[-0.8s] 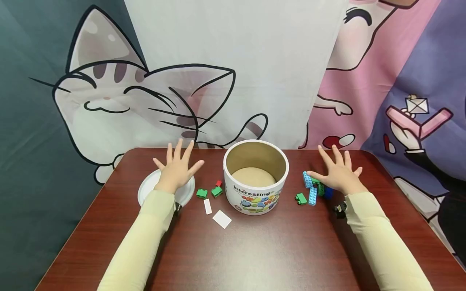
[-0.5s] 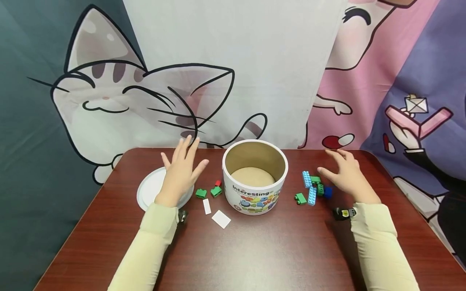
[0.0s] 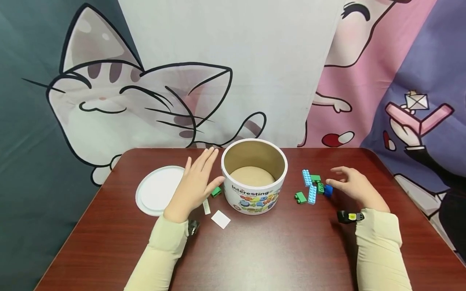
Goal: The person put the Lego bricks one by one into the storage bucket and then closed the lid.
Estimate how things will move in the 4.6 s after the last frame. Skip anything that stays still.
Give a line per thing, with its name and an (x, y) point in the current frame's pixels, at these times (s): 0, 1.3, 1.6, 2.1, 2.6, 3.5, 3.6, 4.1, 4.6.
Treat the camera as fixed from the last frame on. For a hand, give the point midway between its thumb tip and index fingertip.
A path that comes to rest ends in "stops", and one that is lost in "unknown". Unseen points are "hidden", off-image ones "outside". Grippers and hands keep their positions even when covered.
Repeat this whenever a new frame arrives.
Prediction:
small dark blue brick: (328, 191) (330, 180) (325, 174) (308, 169) (302, 161) (265, 151) (260, 150) (246, 172) (250, 183)
left hand: (220, 163) (228, 171) unknown
right hand: (330, 177) (331, 184) (327, 178) (310, 172) (305, 164) (267, 154) (262, 153) (253, 156) (270, 146)

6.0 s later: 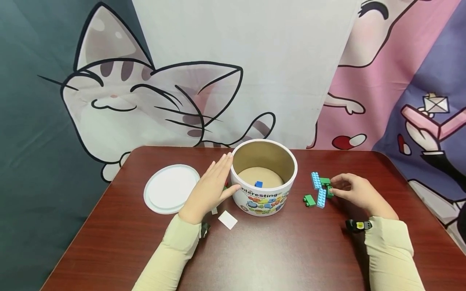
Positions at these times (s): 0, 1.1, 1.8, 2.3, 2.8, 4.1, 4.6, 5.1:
green brick: (330, 192) (331, 191) (326, 180) (316, 170) (300, 160) (258, 175) (242, 175) (242, 175)
right hand: (331, 188) (333, 193) (328, 183) (319, 172) (303, 162) (265, 156) (289, 149) (322, 154)

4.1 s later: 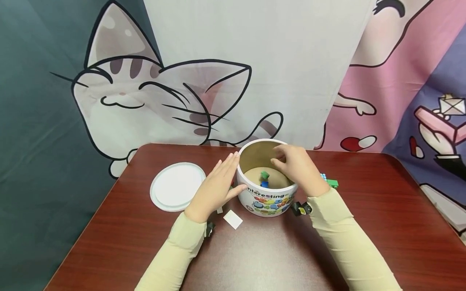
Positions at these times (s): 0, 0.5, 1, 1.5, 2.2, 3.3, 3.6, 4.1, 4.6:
green brick: (264, 175) (249, 175) stops
green brick: (333, 184) (333, 184) (333, 184) (333, 184) (333, 184) (332, 184) (333, 181) (332, 170) (324, 159)
right hand: (273, 156) (297, 149) (331, 155) (335, 165) (338, 182) (336, 187) (337, 185) (334, 175) (326, 164)

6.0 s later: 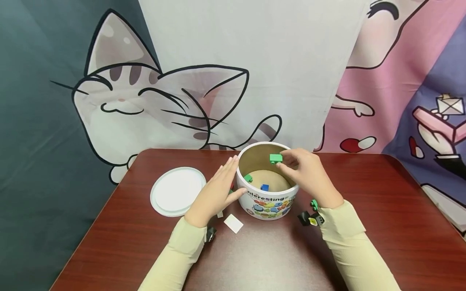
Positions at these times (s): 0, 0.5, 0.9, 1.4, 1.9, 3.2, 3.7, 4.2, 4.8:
green brick: (276, 158) (265, 181) (273, 183) stops
right hand: (280, 162) (274, 158) (292, 153) (318, 159) (323, 174) (322, 185) (319, 183) (319, 182) (319, 175)

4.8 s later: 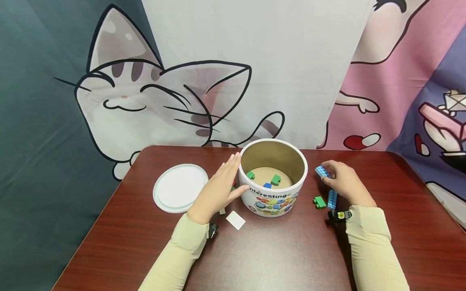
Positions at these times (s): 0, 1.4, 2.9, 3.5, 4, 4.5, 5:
long light blue brick: (322, 172) (294, 158) (265, 172) stops
right hand: (322, 173) (293, 157) (306, 158) (324, 184) (330, 200) (333, 204) (334, 205)

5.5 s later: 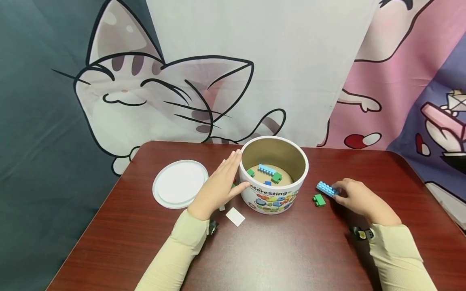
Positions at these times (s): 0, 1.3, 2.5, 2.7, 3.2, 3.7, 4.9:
long light blue brick: (327, 190) (324, 170) (265, 171) (259, 174) stops
right hand: (334, 195) (332, 167) (278, 155) (281, 152) (305, 151) (316, 176) (318, 204)

